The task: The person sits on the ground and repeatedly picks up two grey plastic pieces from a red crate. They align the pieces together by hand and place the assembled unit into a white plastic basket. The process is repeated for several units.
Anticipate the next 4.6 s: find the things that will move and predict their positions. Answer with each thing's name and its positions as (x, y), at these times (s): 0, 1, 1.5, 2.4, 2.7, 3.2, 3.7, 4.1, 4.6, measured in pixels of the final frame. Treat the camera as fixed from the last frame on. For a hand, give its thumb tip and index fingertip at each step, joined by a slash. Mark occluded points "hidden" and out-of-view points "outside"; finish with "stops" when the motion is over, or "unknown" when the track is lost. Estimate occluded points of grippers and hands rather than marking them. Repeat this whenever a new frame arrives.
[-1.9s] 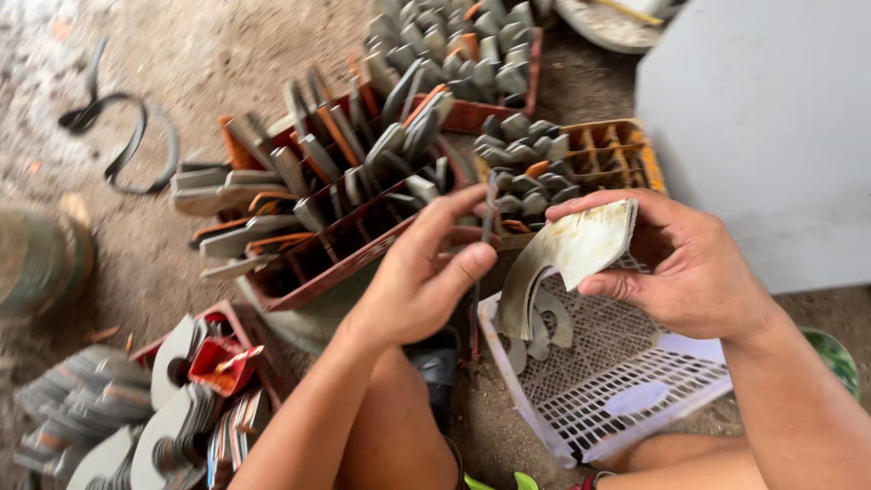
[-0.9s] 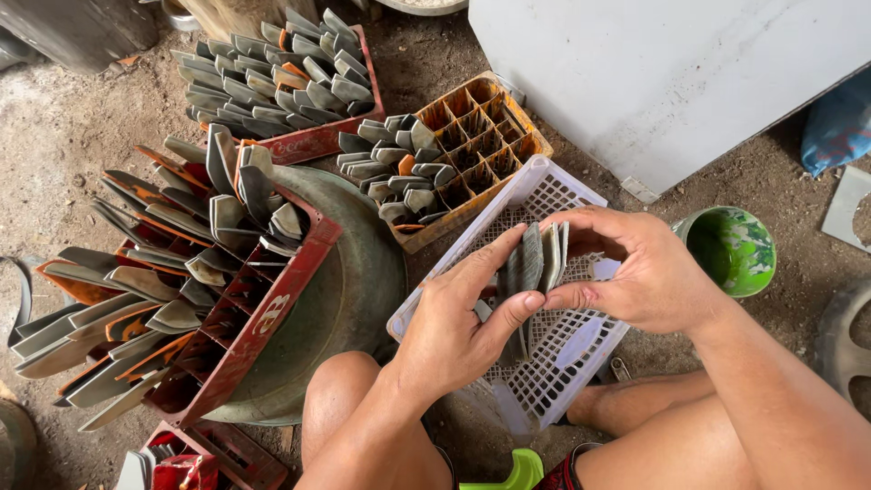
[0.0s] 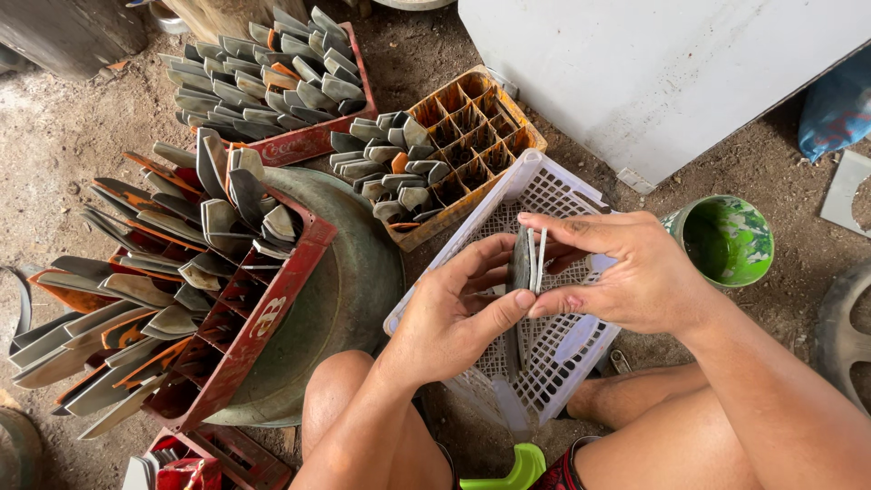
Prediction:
stack of curved grey plastic pieces: (525, 279) (620, 271) (545, 286) (508, 285) (515, 278) (533, 281) (538, 290) (548, 290) (537, 281)
left hand: (526, 299)/(520, 240) (414, 239)/(437, 218) (494, 273)/(492, 241) (493, 274)/(498, 240) (524, 291)/(496, 256) (539, 310)/(537, 274) (545, 313)/(553, 286) (555, 314)/(564, 310) (543, 311)/(546, 290)
right hand: (538, 313)/(519, 220) (635, 192)/(592, 183) (561, 227)/(549, 225) (530, 240)/(540, 224) (538, 228)/(534, 217) (542, 249)/(524, 209) (536, 289)/(527, 188) (544, 280)/(532, 188) (542, 271)/(518, 223)

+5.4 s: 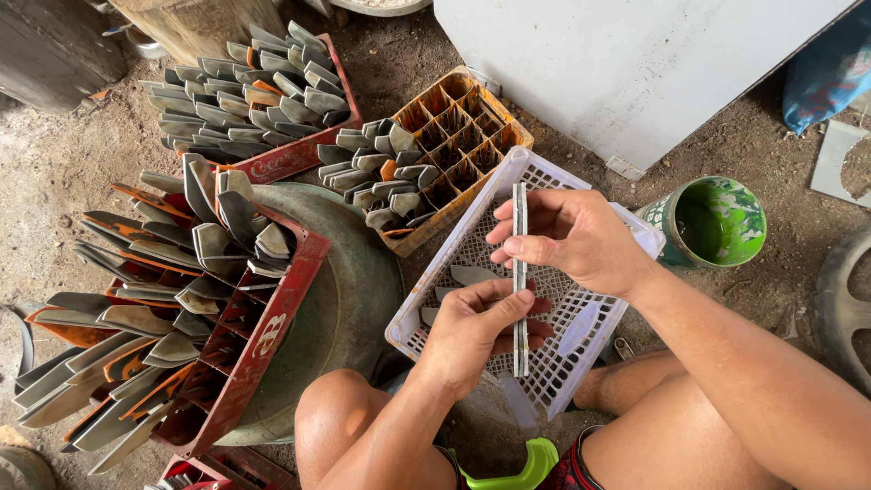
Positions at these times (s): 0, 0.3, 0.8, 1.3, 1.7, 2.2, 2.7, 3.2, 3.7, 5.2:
stack of curved grey plastic pieces: (520, 279) (515, 283) (517, 280) (499, 305) (523, 317) (541, 306) (504, 294) (513, 291) (496, 257) (539, 257)
left hand: (523, 292)/(535, 291) (521, 295)/(532, 290) (532, 314)/(529, 286) (488, 275)/(518, 307) (506, 287)/(526, 330) (491, 281)/(549, 321) (455, 275)/(507, 321) (480, 292)/(512, 321) (506, 292)/(488, 278) (535, 305)/(520, 311)
right hand: (509, 245)/(494, 216) (508, 285)/(487, 198) (515, 276)/(490, 201) (501, 316)/(479, 220) (554, 170)/(531, 242) (586, 146)/(546, 238) (550, 165)/(517, 234) (541, 173)/(532, 243) (520, 192)/(469, 213) (574, 137)/(535, 207)

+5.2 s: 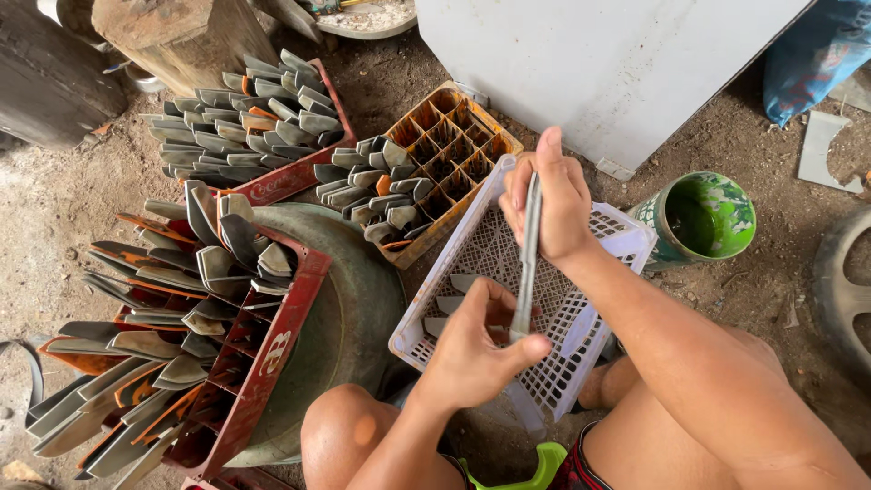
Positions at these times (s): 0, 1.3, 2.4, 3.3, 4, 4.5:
stack of curved grey plastic pieces: (528, 259) (501, 272) (465, 216) (502, 269) (495, 266) (495, 264)
left hand: (526, 305)/(513, 311) (526, 297)/(528, 307) (482, 276)/(469, 246) (456, 361)/(430, 325) (464, 368)/(440, 329) (465, 370)/(442, 330)
right hand: (557, 140)/(523, 209) (570, 149)/(519, 225) (462, 227)/(477, 208) (511, 263)/(508, 259) (498, 267)/(502, 254) (506, 273)/(505, 253)

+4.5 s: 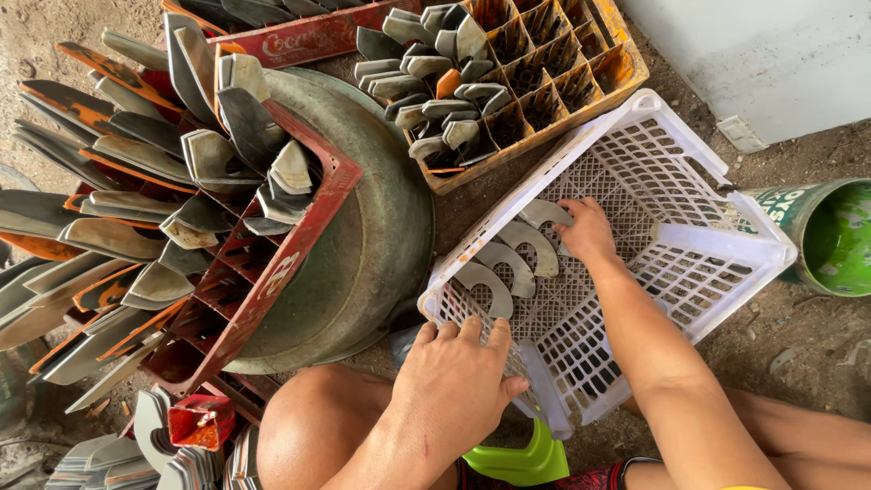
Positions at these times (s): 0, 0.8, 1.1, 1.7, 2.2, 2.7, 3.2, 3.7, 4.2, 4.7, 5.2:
stack of curved grey plastic pieces: (547, 215) (547, 217) (560, 223) (500, 290) (563, 215) (553, 219) (566, 222) stops
left hand: (523, 387)/(497, 324) (522, 396)/(497, 334) (528, 402)/(501, 344) (498, 403)/(461, 359) (458, 397)/(431, 351) (473, 385)/(445, 340) (477, 381)/(446, 340) (480, 382)/(450, 341) (482, 381)/(452, 339) (482, 381)/(451, 343) (470, 380)/(439, 345)
right hand: (557, 228)/(561, 202) (551, 227)/(563, 207) (560, 228)/(583, 197) (474, 176)/(480, 163) (563, 232)/(573, 201) (559, 228)/(563, 204) (539, 250)/(558, 228) (537, 247)/(550, 230) (519, 263)/(539, 246) (518, 264)/(533, 250) (493, 279)/(512, 264)

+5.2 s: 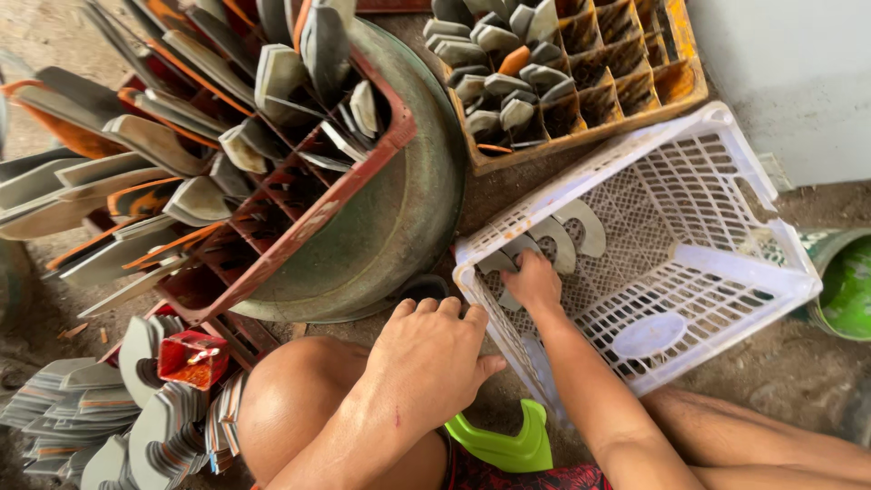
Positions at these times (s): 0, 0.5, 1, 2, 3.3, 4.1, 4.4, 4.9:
stack of curved grey plastic pieces: (343, 139) (343, 139) (347, 180) (374, 202) (731, 393) (851, 376) (753, 348) (705, 311)
left hand: (501, 367)/(472, 328) (518, 380)/(503, 360) (347, 235)/(315, 212) (269, 240)/(218, 162) (762, 419)/(734, 312) (728, 315)/(689, 282) (724, 238)/(681, 246) (754, 256)/(698, 241)
right hand: (507, 272)/(528, 260) (610, 196)/(628, 199) (390, 203)/(351, 159) (409, 243)/(406, 159) (758, 394)/(726, 301) (865, 272)/(843, 235) outside/(845, 237) (760, 257)/(786, 246)

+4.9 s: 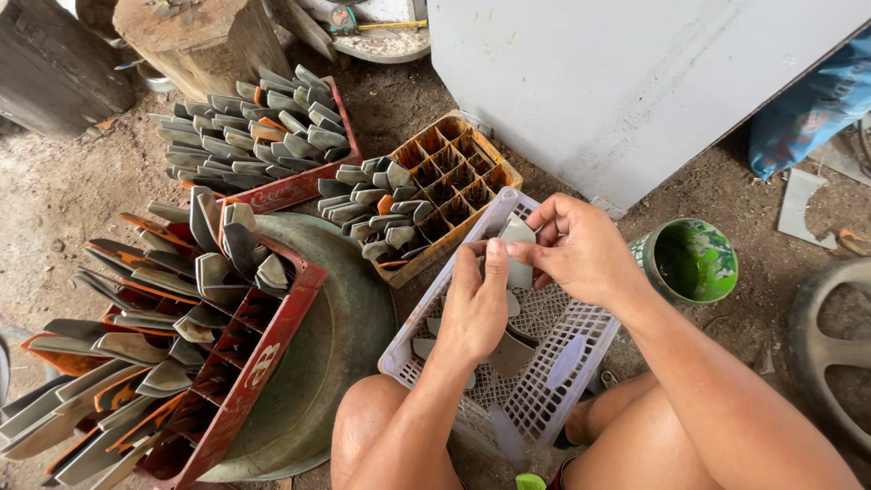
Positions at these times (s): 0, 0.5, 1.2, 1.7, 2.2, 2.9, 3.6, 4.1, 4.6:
stack of curved grey plastic pieces: (506, 289) (503, 306) (533, 271) (517, 277) (516, 260) (517, 263) (522, 265) (512, 256) (495, 251)
left hand: (497, 244)/(494, 252) (505, 282)/(505, 254) (546, 295)/(545, 272) (529, 295)/(529, 271) (526, 286)/(526, 269) (519, 290)/(526, 298) (524, 288)/(536, 297) (510, 274)/(528, 277) (501, 270)/(518, 281)
right hand: (511, 245)/(528, 235) (522, 250)/(513, 219) (525, 270)/(518, 166) (510, 276)/(500, 176) (518, 275)/(512, 154) (514, 278)/(506, 152) (517, 271)/(503, 164) (513, 217)/(491, 179) (496, 268)/(495, 156)

